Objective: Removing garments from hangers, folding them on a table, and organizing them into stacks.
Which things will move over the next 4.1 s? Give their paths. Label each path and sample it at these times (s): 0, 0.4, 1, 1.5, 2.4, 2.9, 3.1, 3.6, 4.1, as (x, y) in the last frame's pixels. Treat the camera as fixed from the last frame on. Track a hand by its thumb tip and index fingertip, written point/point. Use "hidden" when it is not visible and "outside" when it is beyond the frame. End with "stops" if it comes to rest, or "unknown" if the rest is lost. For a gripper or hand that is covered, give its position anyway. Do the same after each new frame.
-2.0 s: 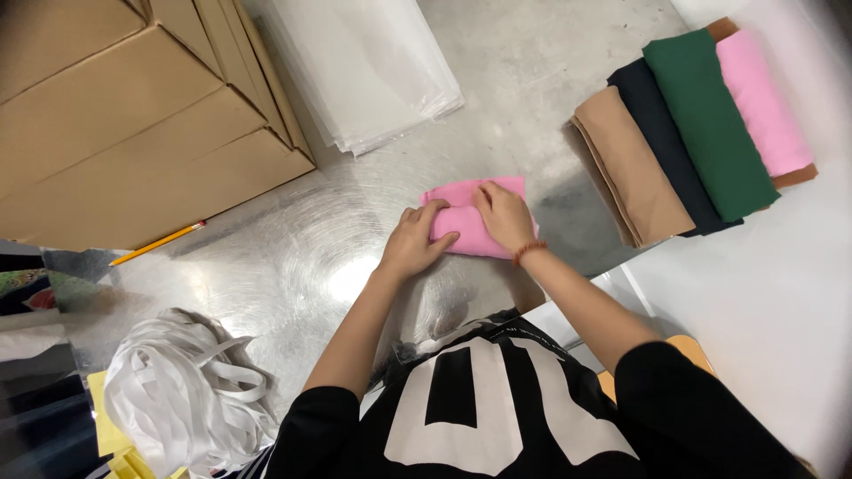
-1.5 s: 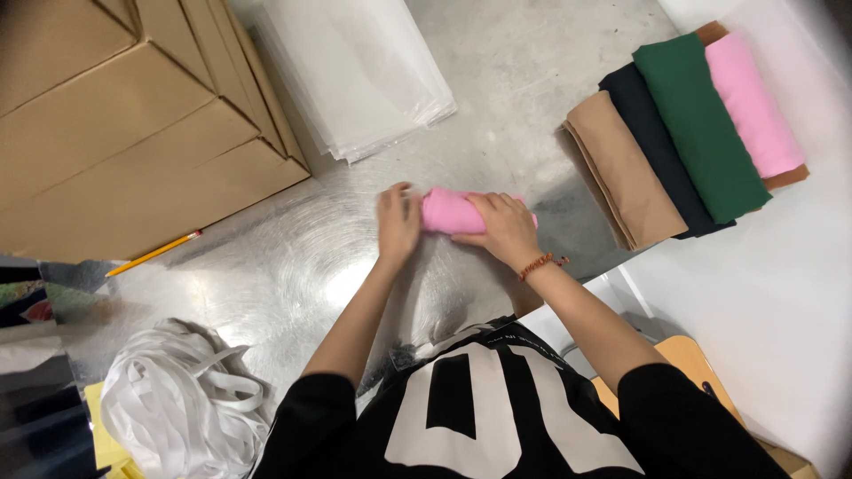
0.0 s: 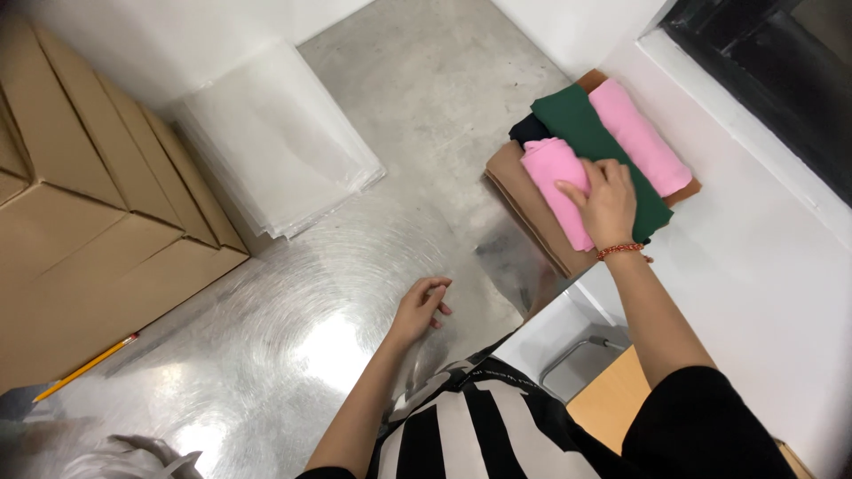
left hand: (443, 286)/(450, 284) (442, 284)/(450, 282) (431, 279)/(435, 275) (371, 317)/(378, 310) outside outside unknown
right hand: (558, 184)/(580, 162) (541, 189)/(558, 151) (508, 189)/(522, 150) (386, 331)/(369, 309) outside unknown

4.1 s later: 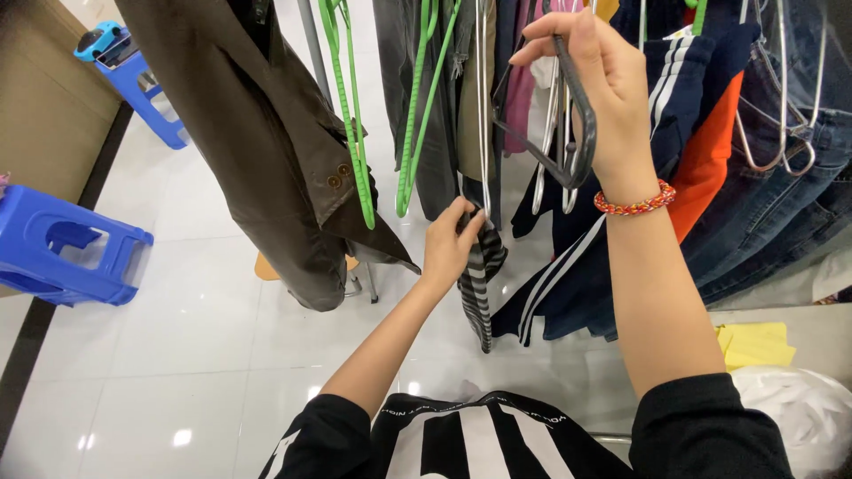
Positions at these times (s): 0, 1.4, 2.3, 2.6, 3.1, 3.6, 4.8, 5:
black-and-white plaid pants: (479, 266) outside outside outside outside outside outside outside
left hand: (482, 214)/(469, 226) outside outside outside outside outside outside outside
right hand: (585, 19)/(527, 34) outside unknown

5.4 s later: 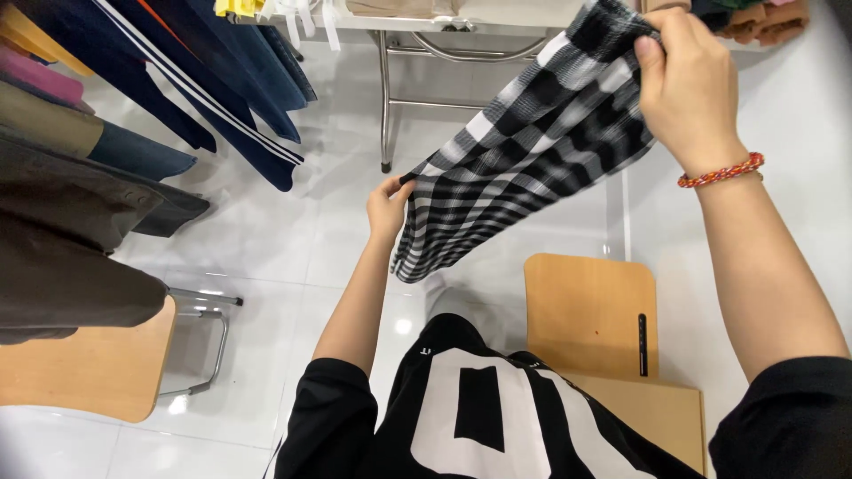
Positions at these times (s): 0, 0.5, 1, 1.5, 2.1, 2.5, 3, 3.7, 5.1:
black-and-white plaid pants: (532, 153) (475, 72) outside outside outside outside outside outside outside
left hand: (413, 183)/(413, 181) (360, 92)/(364, 95) outside outside outside outside outside outside outside
right hand: (646, 43)/(648, 30) outside outside outside outside outside outside outside outside

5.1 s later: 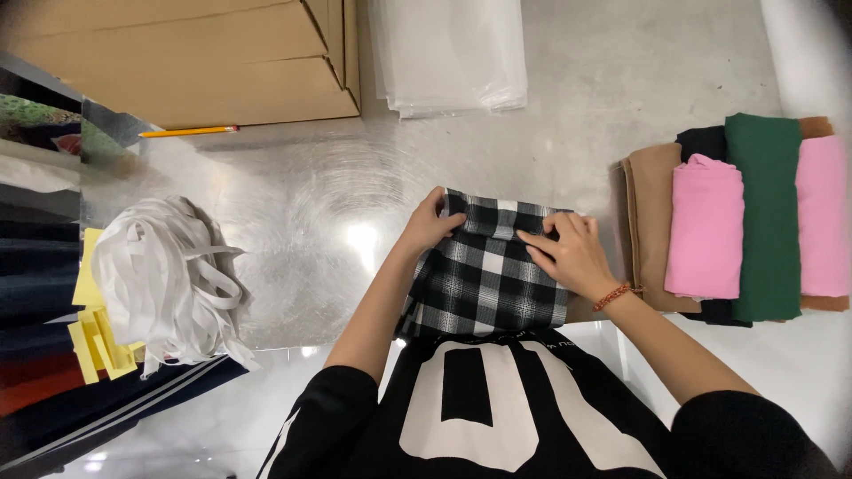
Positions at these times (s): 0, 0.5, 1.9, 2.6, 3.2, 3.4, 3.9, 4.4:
black-and-white plaid pants: (493, 266) (495, 265) (485, 265) (477, 249) (478, 267) (473, 268) (474, 270) (478, 239)
left hand: (467, 218)/(455, 207) (449, 232)/(451, 191) (429, 234)/(434, 218) (433, 192)/(416, 189) (418, 249)/(426, 217) (411, 248)/(412, 208) (405, 258)/(396, 226) (409, 262)/(401, 256)
right hand: (531, 246)/(525, 239) (529, 234)/(530, 212) (531, 236)/(529, 227) (504, 191)/(506, 166) (479, 233)/(484, 197) (456, 223)/(463, 202) (443, 225)/(449, 199) (472, 184)/(470, 150)

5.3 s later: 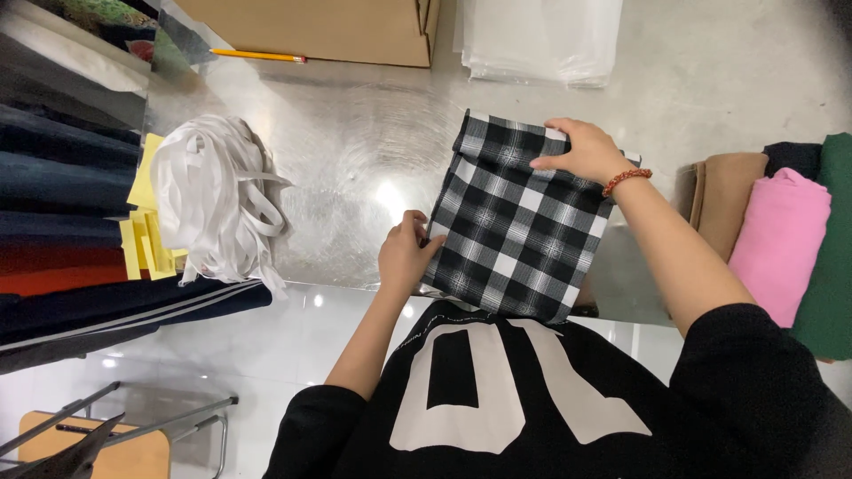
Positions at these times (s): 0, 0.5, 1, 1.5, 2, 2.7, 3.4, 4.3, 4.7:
black-and-white plaid pants: (522, 217) (510, 214) (515, 214) (492, 222) (469, 222) (430, 181) (333, 186) (306, 167) (306, 167)
left hand: (442, 240)/(424, 224) (433, 245)/(421, 233) (467, 163)/(455, 187) (419, 157)/(427, 165) (427, 193)/(401, 185) (438, 221)/(426, 214) (366, 276)/(344, 251) (233, 367)/(213, 362) outside
right hand: (531, 164)/(546, 125) (512, 205)/(518, 163) (536, 182)/(554, 157) (524, 237)/(516, 191) (489, 250)/(498, 197) (450, 241)/(439, 197) (347, 234)/(322, 198) (146, 329)/(97, 297) outside

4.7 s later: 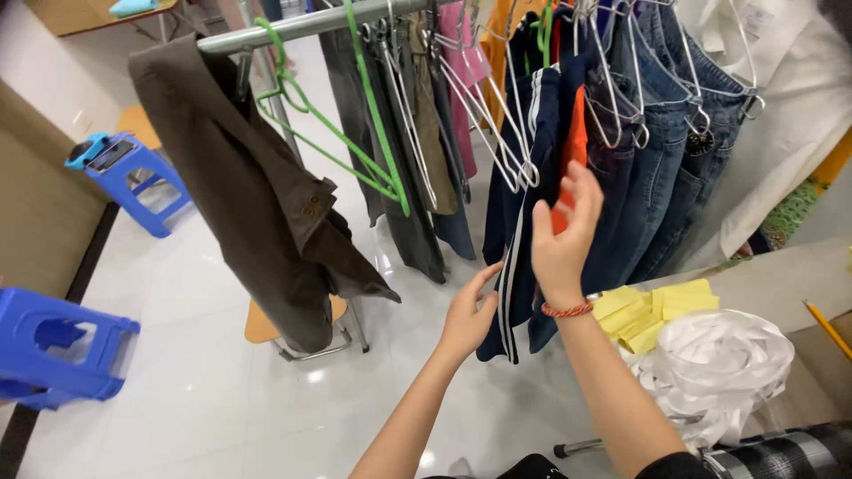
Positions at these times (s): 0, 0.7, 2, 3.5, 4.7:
navy track pants with white stripes: (519, 213) (541, 209) (515, 195) (497, 300) (508, 382)
green plastic hanger: (543, 40) (541, 34) (538, 83) (404, 164) (404, 164)
left hand: (493, 293)/(502, 262) (564, 145)/(530, 102) (551, 181)/(548, 151) (514, 210)/(513, 202) (423, 291)/(432, 288)
right hand: (539, 206)/(568, 168) (542, 69)/(547, 54) (534, 72)/(531, 90) (489, 238)/(517, 186) (562, 388)/(577, 368)

